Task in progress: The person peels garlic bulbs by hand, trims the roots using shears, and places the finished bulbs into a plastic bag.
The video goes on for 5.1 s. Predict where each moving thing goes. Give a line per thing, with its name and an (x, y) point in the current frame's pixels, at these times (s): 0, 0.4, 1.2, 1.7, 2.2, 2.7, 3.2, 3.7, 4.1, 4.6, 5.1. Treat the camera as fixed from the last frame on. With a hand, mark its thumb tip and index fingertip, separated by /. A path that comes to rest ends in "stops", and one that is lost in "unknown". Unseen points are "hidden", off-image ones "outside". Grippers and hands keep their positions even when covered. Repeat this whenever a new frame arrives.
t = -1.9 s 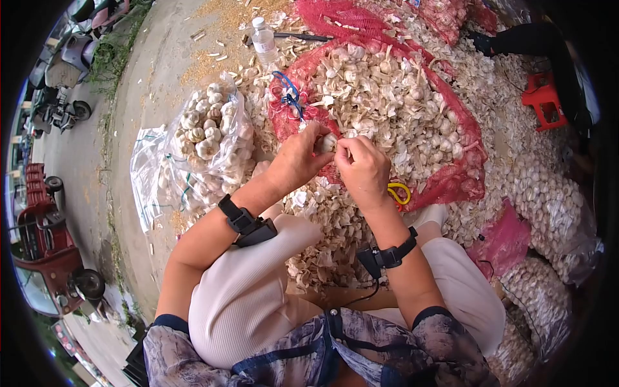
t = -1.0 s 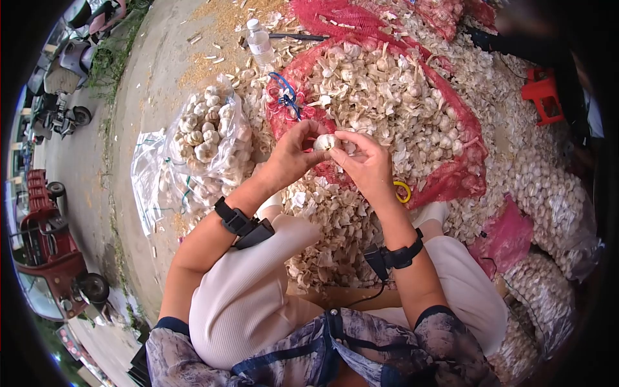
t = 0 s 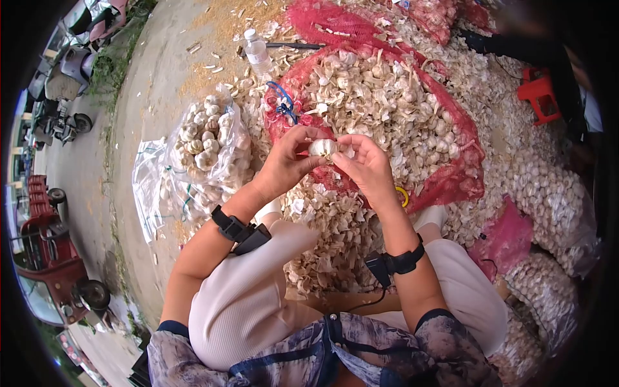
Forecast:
white garlic bulb: (323, 149) (325, 149) (320, 150) (317, 158) (315, 146) (316, 149) (318, 150) (311, 167) (309, 178) (308, 189) (287, 169)
purple-tinged garlic bulb: hidden hidden hidden hidden hidden hidden hidden hidden (400, 159) (323, 158) (300, 151)
shears with yellow and orange handles: (401, 196) (401, 196) (401, 196) (401, 196) (401, 196) (401, 196) (401, 196) (401, 196) (401, 196) (401, 196) (389, 200)
left hand: (323, 161)/(324, 138) (320, 149)/(328, 136) (314, 142)/(323, 140) (311, 141)/(322, 150) (304, 135)/(320, 138) (311, 141)/(326, 144) (311, 141)/(324, 144) (317, 139)/(325, 153) (325, 162)/(330, 163) (332, 164)/(323, 146) (292, 132)/(306, 148)
right hand: (338, 154)/(340, 144) (346, 150)/(346, 146) (329, 167)/(333, 150) (324, 169)/(333, 158) (329, 162)/(338, 150) (322, 160)/(334, 150) (320, 159)/(329, 151) (412, 153)/(420, 145) (394, 162)/(400, 147) (337, 155)/(334, 157) (379, 202)/(378, 179)

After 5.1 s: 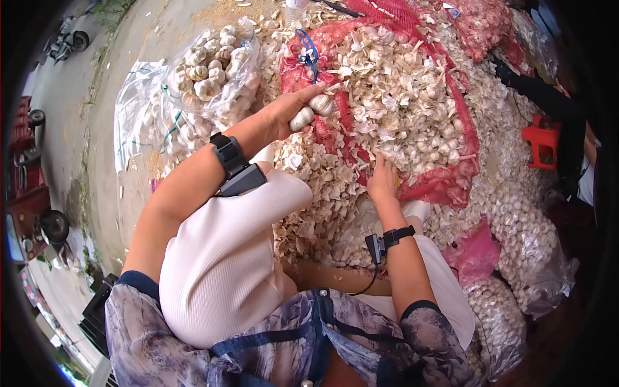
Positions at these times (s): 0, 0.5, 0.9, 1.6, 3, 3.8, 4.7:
purple-tinged garlic bulb: (322, 104) (316, 98) (310, 97) (310, 101) (341, 114) (351, 108) (560, 304)
shears with yellow and orange handles: (388, 181) (378, 182) (350, 171) (332, 159) hidden (358, 145) (358, 145)
left hand: (321, 82)/(328, 104) (316, 80)/(323, 99) (297, 69)/(320, 95) (301, 72)/(320, 103) (330, 103)/(338, 94) (342, 104)/(335, 100) (537, 321)/(562, 314)
right hand: (374, 180)/(380, 159) (370, 185)/(387, 169) (356, 164)/(341, 155) (312, 152)/(327, 147) (331, 122)/(347, 100) (332, 114)/(359, 84) (524, 322)/(581, 248)

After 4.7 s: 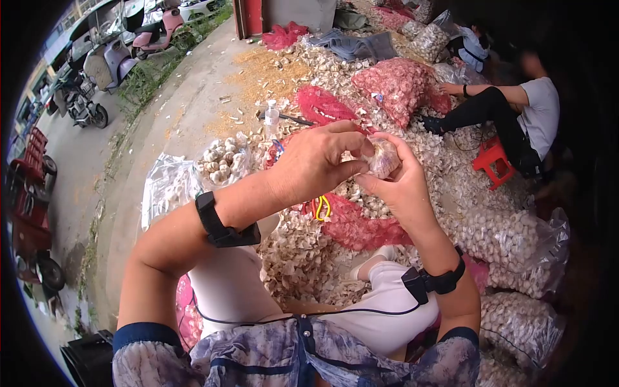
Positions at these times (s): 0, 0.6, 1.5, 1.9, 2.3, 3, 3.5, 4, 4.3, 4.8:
white garlic bulb: hidden hidden (338, 209) (332, 200) (333, 200) (333, 199) hidden hidden hidden (339, 193)
purple-tinged garlic bulb: (381, 159) (375, 169) (370, 165) (370, 167) (373, 166) (375, 165) (374, 169) (381, 165) (369, 165) (368, 167)
left hand: (362, 168)/(366, 152) (376, 171)/(363, 164) (382, 183)/(359, 179) (357, 178)/(354, 177) (360, 178)/(354, 182) (357, 175)/(353, 180) (361, 173)/(351, 179) (359, 162)/(353, 159) (374, 157)/(355, 158) (353, 144)/(355, 164)
right hand: (361, 176)/(373, 137) (361, 172)/(372, 143) (369, 177)/(376, 140) (361, 181)/(365, 146) (368, 180)/(374, 143) (369, 180)/(374, 147) (366, 180)/(373, 146) (390, 167)/(381, 140) (377, 174)/(377, 148) (381, 173)/(371, 147)

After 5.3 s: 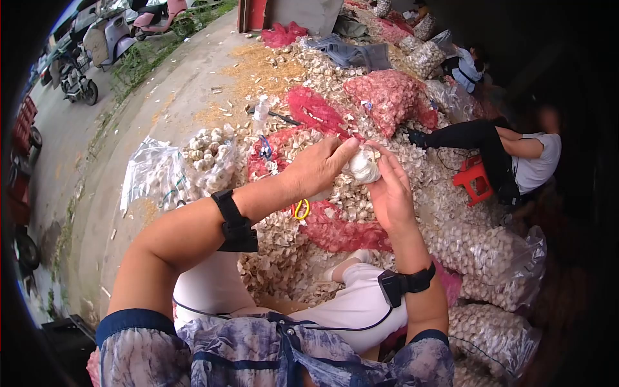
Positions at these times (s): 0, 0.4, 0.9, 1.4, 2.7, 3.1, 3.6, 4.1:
purple-tinged garlic bulb: (364, 164) (360, 172) (376, 171) (366, 181) (361, 178) (364, 173) (356, 176) (356, 168)
left hand: (356, 151)/(341, 155) (369, 172)/(348, 163) (354, 173)/(343, 167) (370, 177)/(353, 168) (362, 162)/(349, 166) (363, 160)/(355, 170) (367, 166)/(363, 171) (366, 179)/(361, 159)
right hand: (384, 157)/(370, 143) (384, 158)/(356, 157) (404, 154)/(371, 153) (390, 155)/(366, 163) (386, 158)/(362, 162) (386, 157)/(369, 156) (368, 164)/(366, 156) (380, 162)/(374, 156)

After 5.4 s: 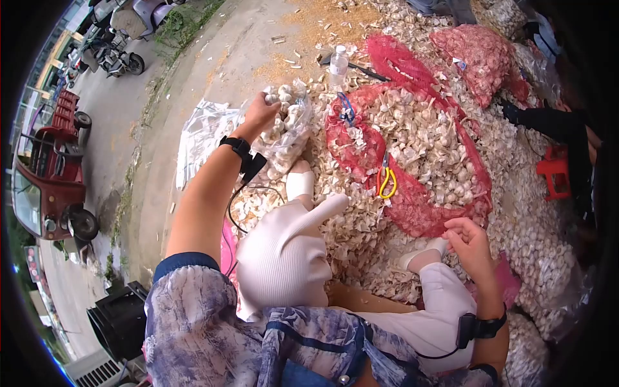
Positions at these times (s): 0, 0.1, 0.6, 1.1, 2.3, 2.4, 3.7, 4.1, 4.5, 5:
shears with yellow and orange handles: (386, 177) (386, 177) (386, 177) (382, 182) (385, 241) (397, 215) (411, 195) (445, 178) (439, 183) (439, 183)
small garlic bulb: hidden hidden hidden hidden hidden hidden hidden hidden (389, 210) (390, 183)
left hand: (275, 104)/(269, 101) (277, 113)/(271, 101) (295, 117)/(293, 98) (342, 206)/(357, 201) (340, 172)/(342, 169) (336, 181)/(347, 178) (335, 195)/(351, 194) (355, 219)/(370, 218) (365, 216)/(378, 211) (390, 190)/(393, 169)
right hand: (449, 234)/(447, 226) (441, 239)/(439, 232) (415, 205)/(417, 203) (374, 199)/(380, 198) (379, 238)/(387, 238) (390, 217)/(398, 210) (401, 196)/(411, 193) (421, 178)/(430, 172) (387, 218)/(398, 202) (406, 168)/(389, 169)

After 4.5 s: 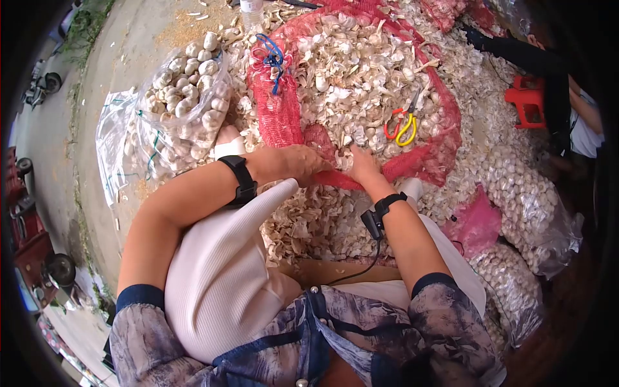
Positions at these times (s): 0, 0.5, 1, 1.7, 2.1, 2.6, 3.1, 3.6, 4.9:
small garlic bulb: (345, 161) (341, 135) (326, 117) (334, 111) (337, 117) (342, 127) (362, 126) (348, 120) (330, 129)
left hand: (317, 181)/(332, 171) (343, 148)/(343, 118) (330, 131)/(322, 105) (320, 107)/(323, 101) (314, 131)/(314, 115) (311, 153)/(315, 143) (312, 157)/(311, 151) (314, 141)/(313, 129) (324, 123)/(321, 121)
right hand: (345, 171)/(355, 150) (360, 113)/(336, 116) (333, 114)/(330, 109) (347, 116)/(343, 102) (343, 106)/(334, 109) (335, 132)/(340, 124) (351, 129)/(353, 123) (340, 118)/(345, 112) (320, 129)/(320, 115)

